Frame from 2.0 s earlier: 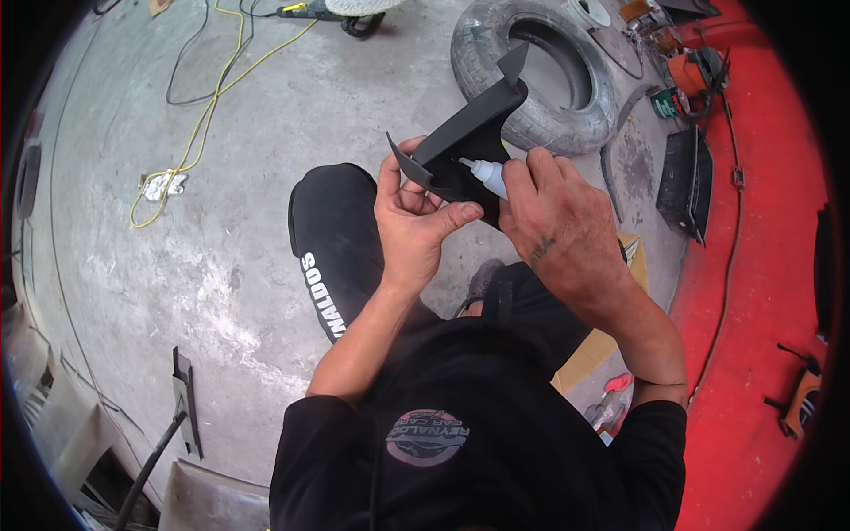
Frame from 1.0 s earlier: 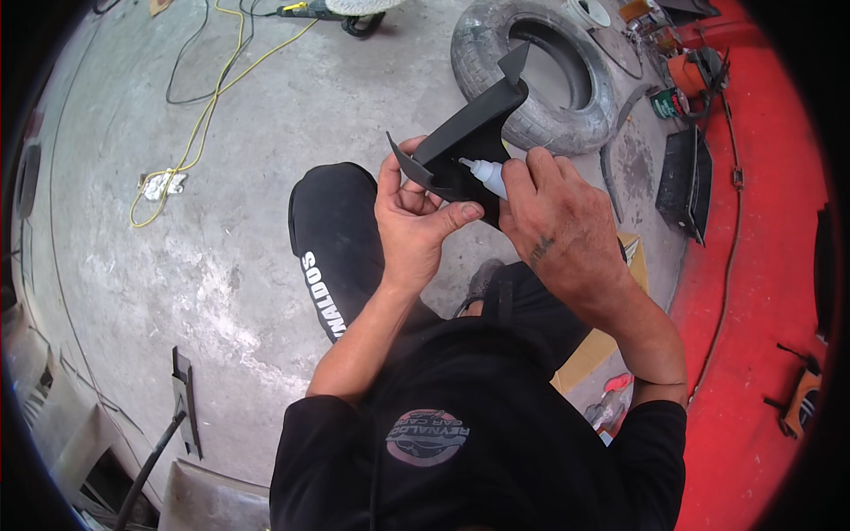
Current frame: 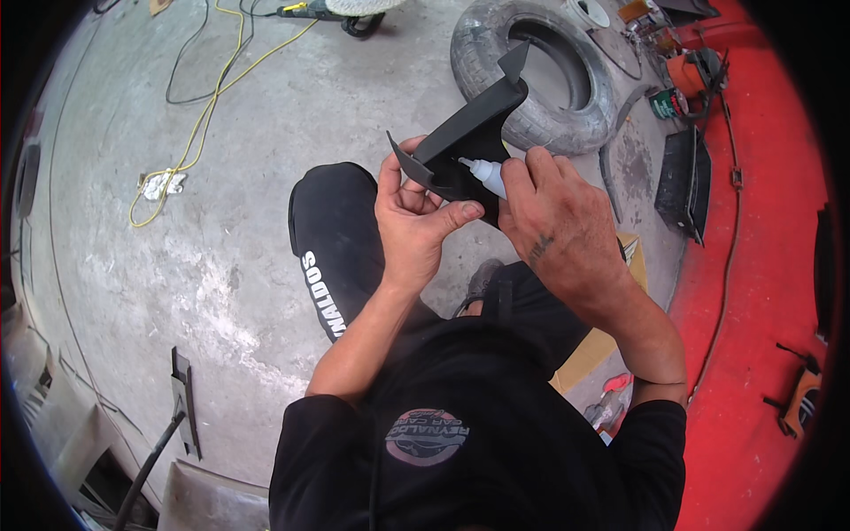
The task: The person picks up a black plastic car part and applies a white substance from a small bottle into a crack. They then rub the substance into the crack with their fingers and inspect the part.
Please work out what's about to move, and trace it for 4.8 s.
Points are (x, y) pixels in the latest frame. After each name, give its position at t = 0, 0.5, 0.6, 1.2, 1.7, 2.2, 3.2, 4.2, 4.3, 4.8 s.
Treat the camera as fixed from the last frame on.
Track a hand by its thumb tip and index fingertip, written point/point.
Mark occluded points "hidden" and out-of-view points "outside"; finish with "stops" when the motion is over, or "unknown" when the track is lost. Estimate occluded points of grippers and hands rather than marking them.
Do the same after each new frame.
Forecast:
black plastic car part: (464, 143) (464, 143) (465, 143) (464, 146) (448, 145) (400, 130) (342, 114) (356, 186) (377, 181) (396, 144)
small white glue bottle: (494, 177) (492, 179) (493, 179) (492, 181) (544, 188) (561, 160) (439, 195) (449, 185) stops
right hand: (523, 201)/(523, 188) (521, 203)/(521, 192) (520, 202)/(521, 192) (515, 204)/(519, 192) (543, 210)/(557, 177) (553, 168)/(563, 152) (445, 201)/(443, 190) (479, 218)/(438, 202) (468, 211)/(426, 196) (524, 214)/(463, 178)

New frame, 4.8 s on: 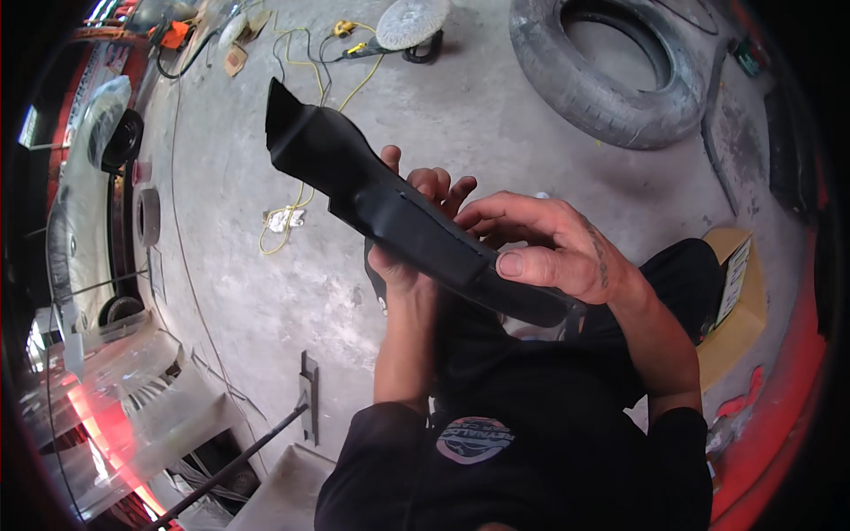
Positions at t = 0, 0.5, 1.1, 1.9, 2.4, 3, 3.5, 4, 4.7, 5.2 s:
black plastic car part: (392, 212) (407, 201) (425, 177) (440, 185) (524, 355) (546, 393) (549, 393) (555, 394) (547, 377) (551, 383)
left hand: (368, 263)/(391, 146) (383, 257)/(417, 168) (413, 239)/(413, 159) (433, 276)/(404, 155) (494, 346)/(418, 293) (490, 436)/(463, 471) (485, 462)/(480, 502) (492, 460)/(489, 510) (492, 433)/(480, 480) (494, 439)/(485, 488)
right hand: (509, 261)/(463, 227) (507, 286)/(476, 219) (495, 264)/(498, 206) (510, 275)/(498, 201) (553, 291)/(531, 265) (560, 328)/(541, 342) (553, 315)/(541, 341) (552, 313)/(547, 339) (544, 300)/(535, 314) (544, 308)/(537, 326)

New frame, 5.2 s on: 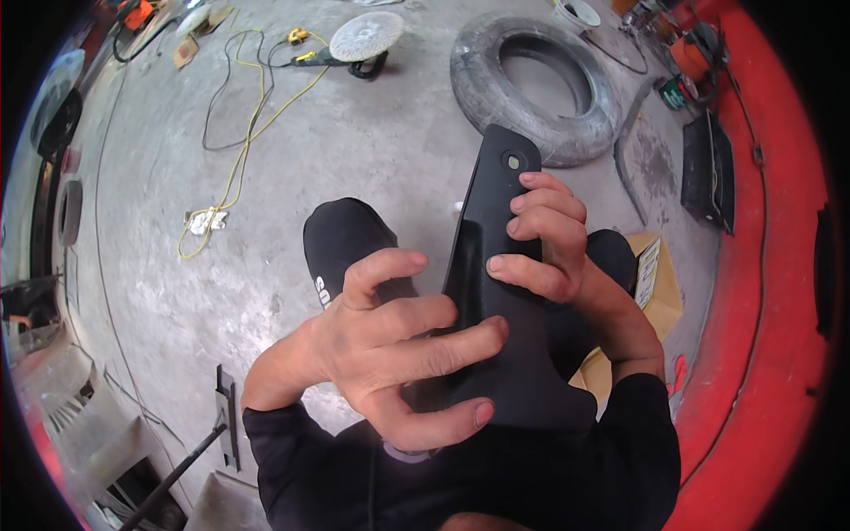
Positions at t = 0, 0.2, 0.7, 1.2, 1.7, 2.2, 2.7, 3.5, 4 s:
black plastic car part: (511, 305) (512, 307) (506, 307) (508, 311) (503, 307) (505, 306) (510, 310) (456, 259) (397, 154)
left hand: (466, 373)/(480, 407) (465, 375)/(477, 406) (451, 350)/(462, 378) (458, 362)/(468, 392) (453, 360)/(463, 388) (454, 352)/(465, 382) (457, 358)/(469, 389) (438, 266)/(381, 180) (407, 236)/(352, 110)

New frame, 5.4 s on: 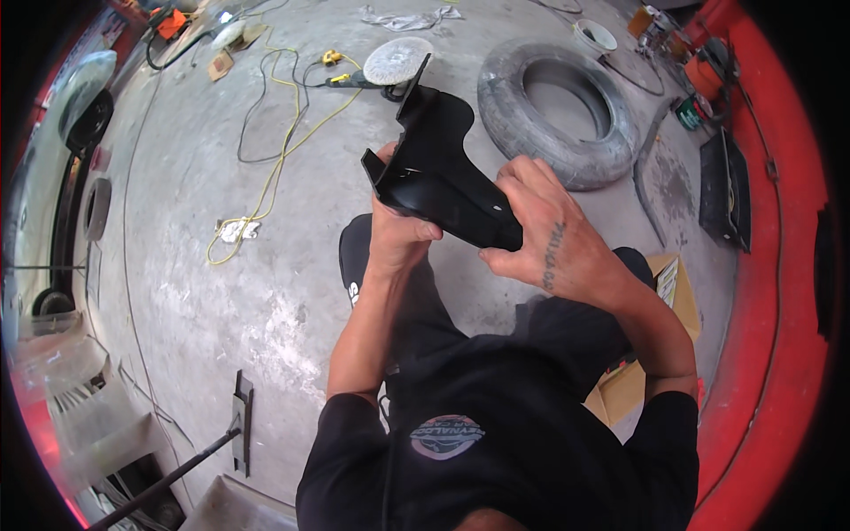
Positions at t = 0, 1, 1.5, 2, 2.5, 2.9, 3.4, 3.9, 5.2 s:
black plastic car part: (436, 166) (444, 173) (440, 172) (434, 176) (426, 173) (409, 170) stops
left hand: (442, 234)/(416, 149) (447, 241)/(418, 157) (447, 246)/(417, 159) (436, 241)/(423, 155) (427, 237)/(420, 160) (403, 235)/(408, 160) (403, 236)/(407, 164) (407, 236)/(405, 161) (399, 236)/(397, 162)
right hand: (501, 249)/(505, 196) (503, 250)/(509, 206) (503, 256)/(505, 200) (501, 251)/(508, 209) (494, 253)/(501, 204) (496, 256)/(506, 210) (496, 256)/(507, 212) (495, 254)/(506, 213) (494, 257)/(514, 215)

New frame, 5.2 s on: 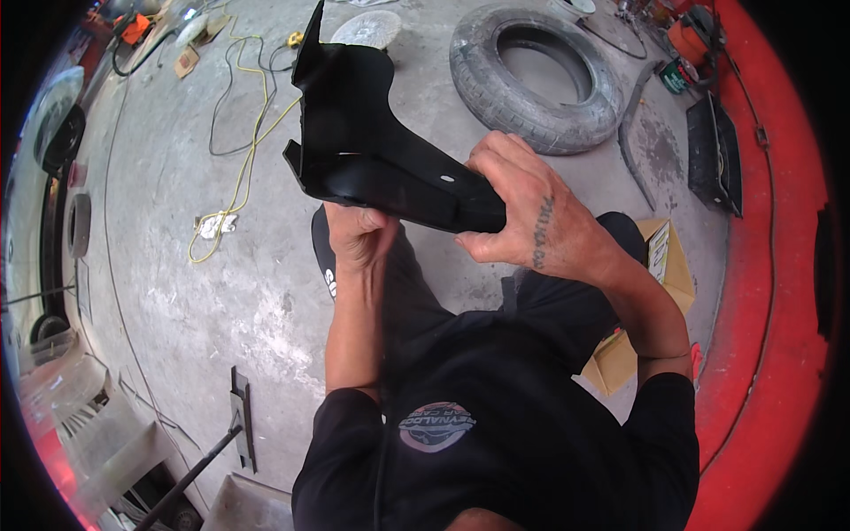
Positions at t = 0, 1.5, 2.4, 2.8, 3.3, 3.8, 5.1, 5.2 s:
black plastic car part: (367, 146) (396, 158) (403, 157) (402, 158) (403, 159) (409, 152) (433, 140) (431, 144)
left hand: (364, 218)/(359, 138) (389, 218)/(389, 147) (392, 212)/(396, 148) (391, 209)/(395, 149) (393, 211)/(397, 149) (397, 201)/(390, 135) (404, 168)/(390, 135) (403, 170)/(386, 136)
right hand: (470, 232)/(488, 186) (469, 189)/(476, 177) (472, 186)/(479, 178) (471, 187)/(478, 178) (472, 186)/(478, 179) (477, 185)/(489, 178) (500, 169)/(503, 161) (502, 173)/(502, 166)

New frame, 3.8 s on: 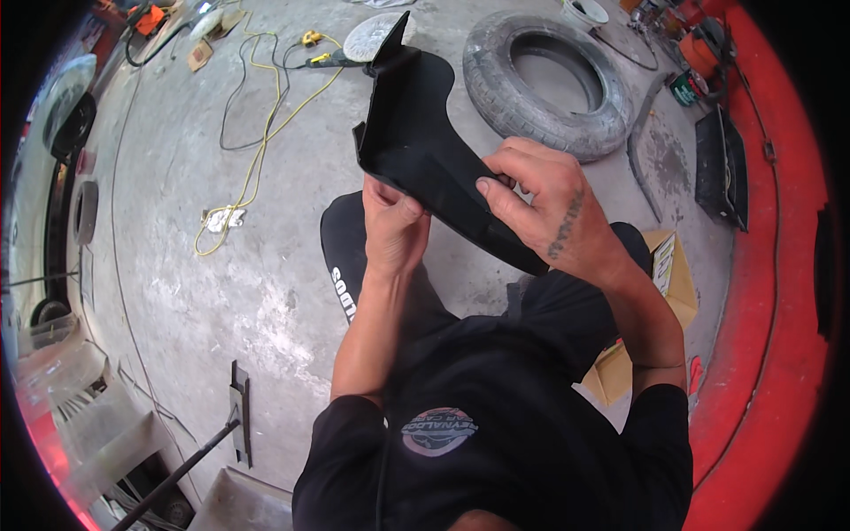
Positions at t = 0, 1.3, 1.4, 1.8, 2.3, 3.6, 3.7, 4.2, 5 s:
black plastic car part: (422, 153) (447, 143) (444, 146) (455, 162) (469, 165) (451, 172) (453, 171) (459, 173) (428, 171)
left hand: (409, 200)/(404, 136) (416, 168)/(404, 136) (416, 171)/(400, 137) (421, 180)/(408, 141) (450, 206)/(398, 162) (457, 235)/(456, 248) (458, 235)/(466, 245) (454, 246)/(465, 233) (392, 210)/(405, 166)
right hand: (489, 188)/(500, 182) (512, 173)/(514, 166) (513, 177)/(513, 171) (512, 190)/(512, 181) (548, 200)/(540, 173) (524, 227)/(503, 183) (526, 230)/(507, 185) (523, 242)/(514, 188) (520, 229)/(519, 164)

